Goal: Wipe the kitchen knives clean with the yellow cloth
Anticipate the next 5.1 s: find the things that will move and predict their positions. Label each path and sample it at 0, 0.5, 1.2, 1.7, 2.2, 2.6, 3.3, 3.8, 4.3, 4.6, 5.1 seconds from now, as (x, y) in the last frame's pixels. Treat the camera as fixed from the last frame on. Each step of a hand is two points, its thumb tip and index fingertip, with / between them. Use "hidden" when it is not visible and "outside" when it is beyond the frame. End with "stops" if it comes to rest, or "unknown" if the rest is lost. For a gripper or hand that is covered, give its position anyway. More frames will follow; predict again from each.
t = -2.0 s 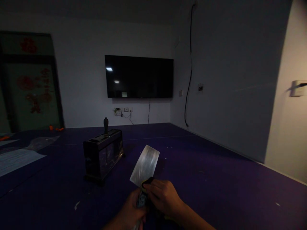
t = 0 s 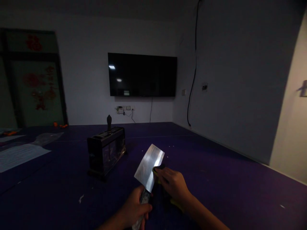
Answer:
yellow and dark gray cloth: (163, 187) (155, 194) (165, 183) (162, 187) (155, 192) (155, 193) (159, 191) (155, 192) stops
right hand: (159, 175)/(154, 171) (151, 190)/(146, 185) (163, 171)/(158, 167) (160, 179)/(154, 173) (153, 189)/(148, 186) (153, 189)/(149, 188) (156, 181)/(150, 177) (151, 192)/(146, 190) (152, 186)/(146, 182) (151, 193)/(145, 192) (153, 186)/(147, 181)

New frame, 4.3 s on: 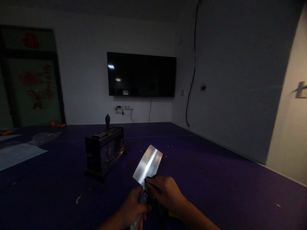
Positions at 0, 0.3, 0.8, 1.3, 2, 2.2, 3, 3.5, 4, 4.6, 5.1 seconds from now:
yellow and dark gray cloth: (154, 192) (153, 193) (154, 192) (157, 193) (153, 196) (153, 196) (153, 195) (154, 189) (154, 189) (153, 191) (159, 187)
right hand: (150, 186)/(145, 182) (149, 193)/(143, 192) (152, 186)/(145, 181) (153, 183)/(147, 179) (152, 189)/(145, 189) (150, 192)/(145, 196) (153, 189)/(148, 187) (152, 189)/(148, 186) (152, 187)/(147, 182) (151, 191)/(146, 190) (156, 177)/(152, 174)

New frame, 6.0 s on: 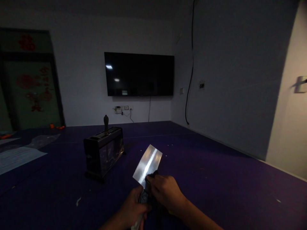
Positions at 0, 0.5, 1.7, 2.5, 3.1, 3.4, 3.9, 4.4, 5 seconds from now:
right hand: (153, 187)/(146, 180) (154, 186)/(148, 182) (151, 196)/(143, 192) (152, 186)/(145, 180) (152, 187)/(146, 181) (153, 191)/(150, 190) (153, 189)/(146, 181) (153, 184)/(148, 182) (154, 190)/(153, 193)

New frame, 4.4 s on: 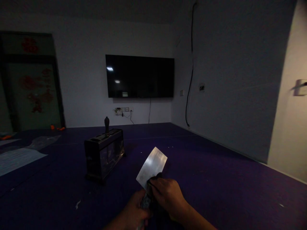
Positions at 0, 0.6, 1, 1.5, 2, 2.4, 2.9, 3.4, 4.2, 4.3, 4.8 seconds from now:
yellow and dark gray cloth: (155, 192) (155, 196) (155, 194) (154, 197) (153, 195) (159, 189) (156, 191) (159, 188) (154, 193) (154, 194) (160, 188)
right hand: (153, 187)/(148, 185) (154, 194)/(153, 196) (154, 192)/(153, 194) (153, 197)/(150, 199) (152, 195)/(150, 195) (158, 180)/(153, 177) (153, 187)/(149, 186) (158, 179)/(153, 176) unknown

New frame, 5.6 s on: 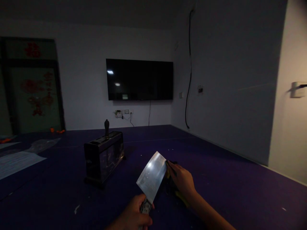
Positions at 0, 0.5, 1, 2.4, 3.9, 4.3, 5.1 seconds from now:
yellow and dark gray cloth: (172, 182) (167, 185) (166, 185) (164, 188) (156, 196) (155, 196) (153, 197)
right hand: (170, 168)/(166, 163) (163, 176)/(158, 170) (164, 174)/(160, 168) (162, 177)/(157, 171) (154, 190)/(150, 187) unknown

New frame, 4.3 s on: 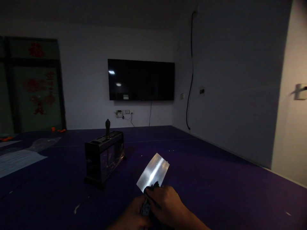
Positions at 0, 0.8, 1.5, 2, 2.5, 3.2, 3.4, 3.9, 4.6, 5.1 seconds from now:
yellow and dark gray cloth: (155, 197) (153, 198) (153, 198) (153, 197) (159, 192) (155, 196) (156, 195) (164, 186) stops

